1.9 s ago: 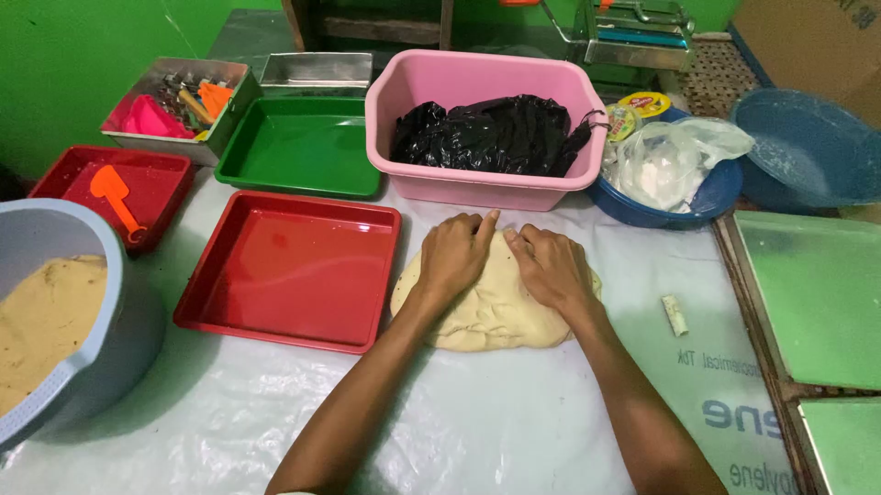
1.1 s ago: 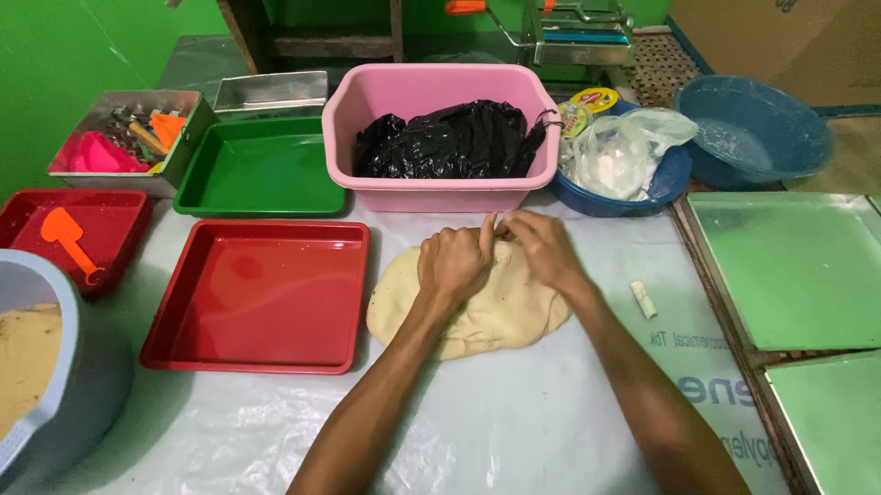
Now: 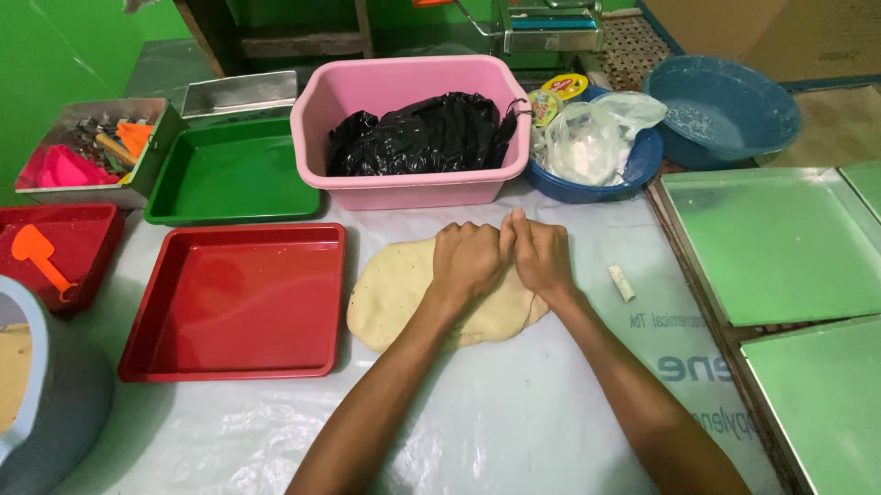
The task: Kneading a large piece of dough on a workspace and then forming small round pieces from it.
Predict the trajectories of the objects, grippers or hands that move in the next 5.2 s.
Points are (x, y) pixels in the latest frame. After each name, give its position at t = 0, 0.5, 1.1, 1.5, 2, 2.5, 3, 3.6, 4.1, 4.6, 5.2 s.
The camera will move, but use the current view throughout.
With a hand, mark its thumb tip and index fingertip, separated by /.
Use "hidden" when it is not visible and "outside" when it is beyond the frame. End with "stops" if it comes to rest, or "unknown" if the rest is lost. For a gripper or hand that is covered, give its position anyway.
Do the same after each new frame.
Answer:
large piece of pale dough: (447, 296) (450, 286) (444, 288) (438, 292) (433, 297) (434, 291) (426, 289) (435, 301) (427, 304) stops
left hand: (510, 227)/(489, 252) (493, 207)/(478, 263) (477, 207)/(472, 257) (463, 190)/(467, 220) (472, 196)/(485, 219) (526, 256)/(486, 239) (513, 287)/(491, 246) (423, 229)/(425, 226) (432, 231)/(427, 239) (442, 249)/(423, 241) (429, 245)/(423, 259)
right hand: (514, 208)/(513, 255) (530, 220)/(526, 265) (526, 224)/(513, 250) (476, 214)/(477, 239) (472, 223)/(478, 237) (525, 181)/(502, 206) (460, 186)/(448, 210) (438, 222)/(452, 200) (420, 258)/(439, 208) (435, 250)/(442, 211) (424, 229)/(442, 265)

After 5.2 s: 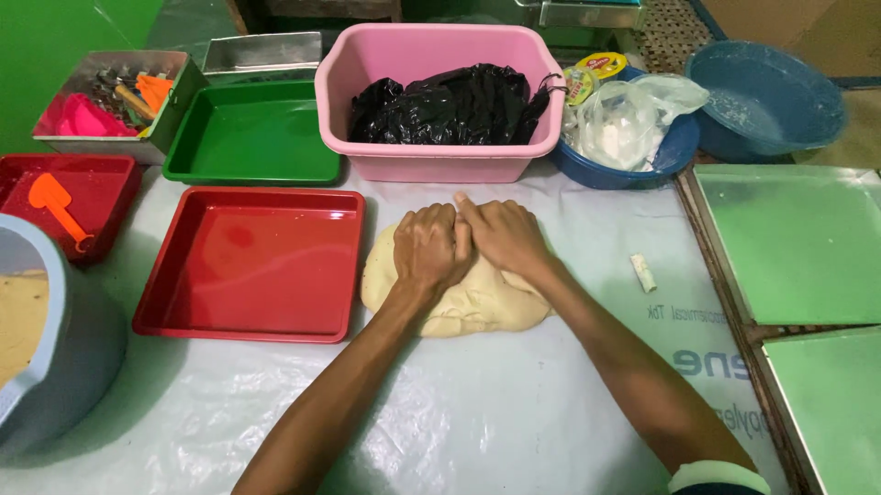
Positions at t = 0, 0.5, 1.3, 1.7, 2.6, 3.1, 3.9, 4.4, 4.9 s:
left hand: (461, 218)/(453, 232) (466, 202)/(459, 224) (469, 200)/(455, 241) (460, 198)/(454, 229) (482, 248)/(474, 232) (449, 222)/(442, 207) (449, 251)/(427, 205) (451, 243)/(421, 195) (406, 220)/(388, 199)
right hand: (458, 201)/(472, 240) (472, 193)/(484, 240) (470, 205)/(479, 207) (436, 215)/(456, 184) (498, 218)/(485, 212) (458, 263)/(466, 224) (436, 233)/(457, 208) (444, 218)/(433, 215) (443, 211)/(433, 213)

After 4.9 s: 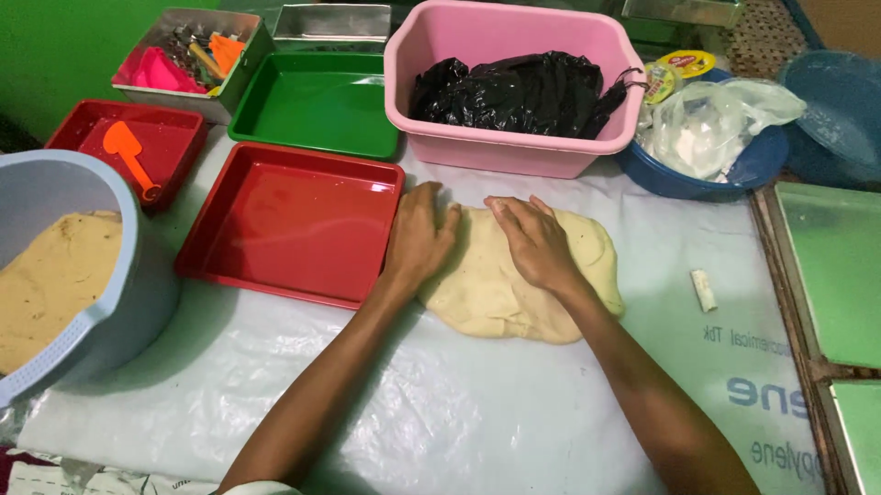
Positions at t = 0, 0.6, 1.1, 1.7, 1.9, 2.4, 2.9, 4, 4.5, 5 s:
large piece of pale dough: (509, 274) (520, 277) (521, 280) (539, 283) (554, 281) (547, 283) (544, 286) (544, 276) (550, 278) (551, 279)
left hand: (456, 211)/(439, 188) (484, 226)/(447, 204) (474, 240)/(446, 209) (497, 203)/(467, 180) (518, 199)/(490, 176) (558, 231)/(546, 185) (551, 260)/(537, 208) (528, 237)/(516, 190) (531, 236)/(517, 194) (519, 243)/(511, 183)
right hand: (497, 207)/(485, 207) (462, 240)/(494, 203) (477, 234)/(491, 185) (513, 245)/(517, 213) (474, 281)/(511, 220) (557, 266)/(559, 221) (522, 221)/(533, 196) (509, 226)/(507, 180) (513, 219)/(514, 181) (509, 214)/(517, 183)

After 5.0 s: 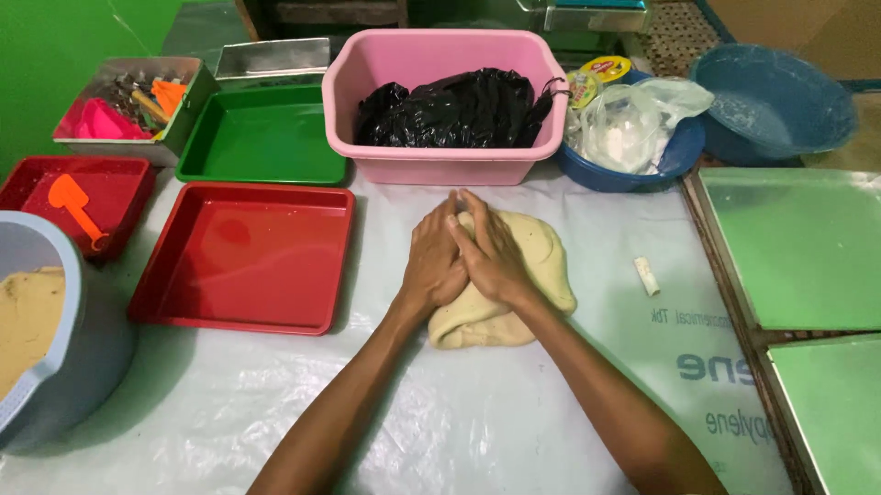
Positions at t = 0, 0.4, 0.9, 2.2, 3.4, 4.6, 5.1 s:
large piece of pale dough: (501, 282) (497, 280) (492, 280) (491, 287) (489, 287) (492, 275) (482, 279)
left hand: (467, 251)/(455, 195) (466, 234)/(428, 203) (461, 209)/(418, 221) (464, 218)/(458, 238) (448, 198)/(459, 235) (429, 212)/(448, 212) (539, 308)/(515, 247)
right hand: (452, 225)/(459, 195) (461, 222)/(444, 214) (482, 209)/(464, 199) (460, 211)/(455, 220) (455, 190)/(464, 234) (437, 337)/(481, 346) (544, 213)/(530, 236)

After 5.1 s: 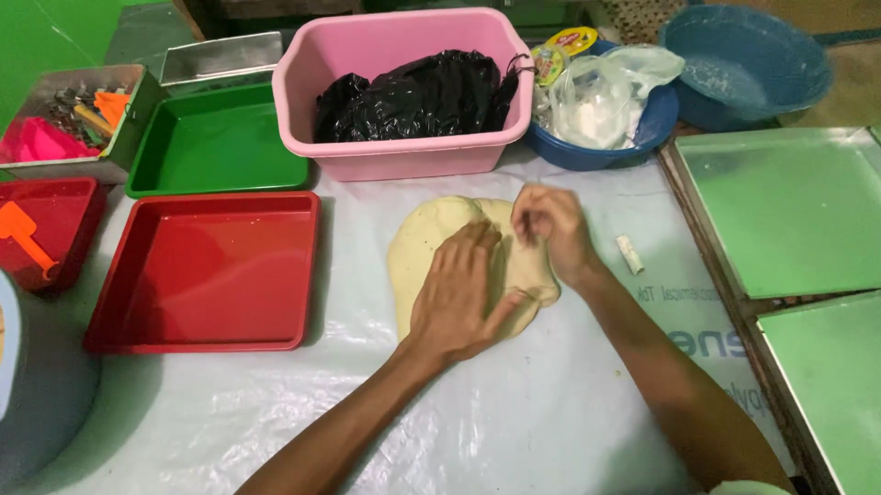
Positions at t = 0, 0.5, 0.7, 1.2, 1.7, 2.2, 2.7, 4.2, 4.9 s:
large piece of pale dough: (465, 271) (468, 271) (469, 268) (476, 282) (469, 284) (468, 282) (480, 281) (466, 273) (470, 273)
left hand: (525, 296)/(497, 236) (552, 337)/(498, 231) (547, 320)/(504, 232) (474, 196)/(469, 202) (483, 192)/(472, 221) (477, 190)/(477, 195) (489, 206)/(485, 226) (550, 239)/(520, 221) (535, 233)/(524, 224)
right hand: (525, 198)/(513, 222) (515, 171)/(494, 183) (498, 187)/(485, 199) (488, 204)/(490, 211) (477, 172)/(482, 214) (478, 168)/(494, 224) (514, 183)/(517, 206) (527, 196)/(552, 224) (534, 225)/(535, 211)

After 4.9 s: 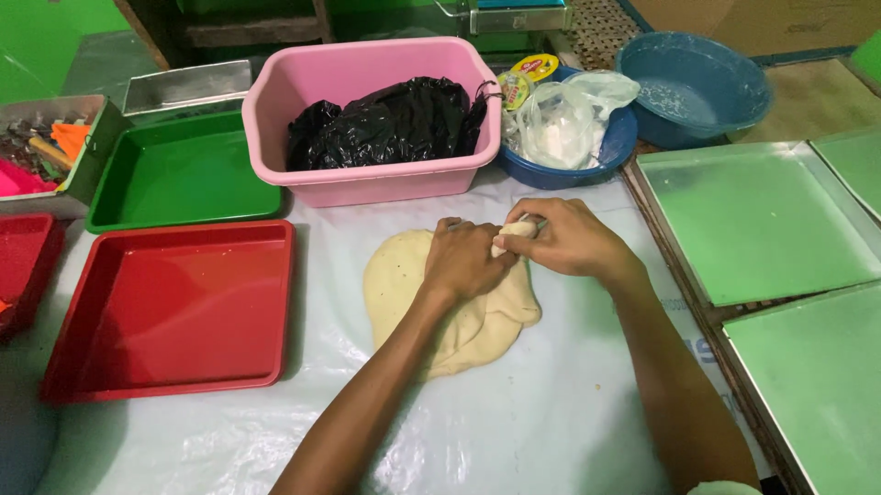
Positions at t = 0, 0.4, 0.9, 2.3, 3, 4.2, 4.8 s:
small piece of dough: (513, 235) (518, 242) (520, 239) (519, 233) (435, 248) (417, 236) (426, 229)
left hand: (511, 255)/(499, 246) (521, 274)/(510, 249) (514, 262)/(507, 250) (519, 261)/(500, 243) (401, 204)/(435, 184) (448, 218)/(444, 260) (443, 234)/(455, 219)
right hand: (510, 248)/(510, 234) (504, 258)/(518, 243) (503, 261)/(506, 235) (508, 210)/(490, 185) (425, 190)/(424, 247) (458, 217)/(432, 195) (466, 208)/(440, 185)

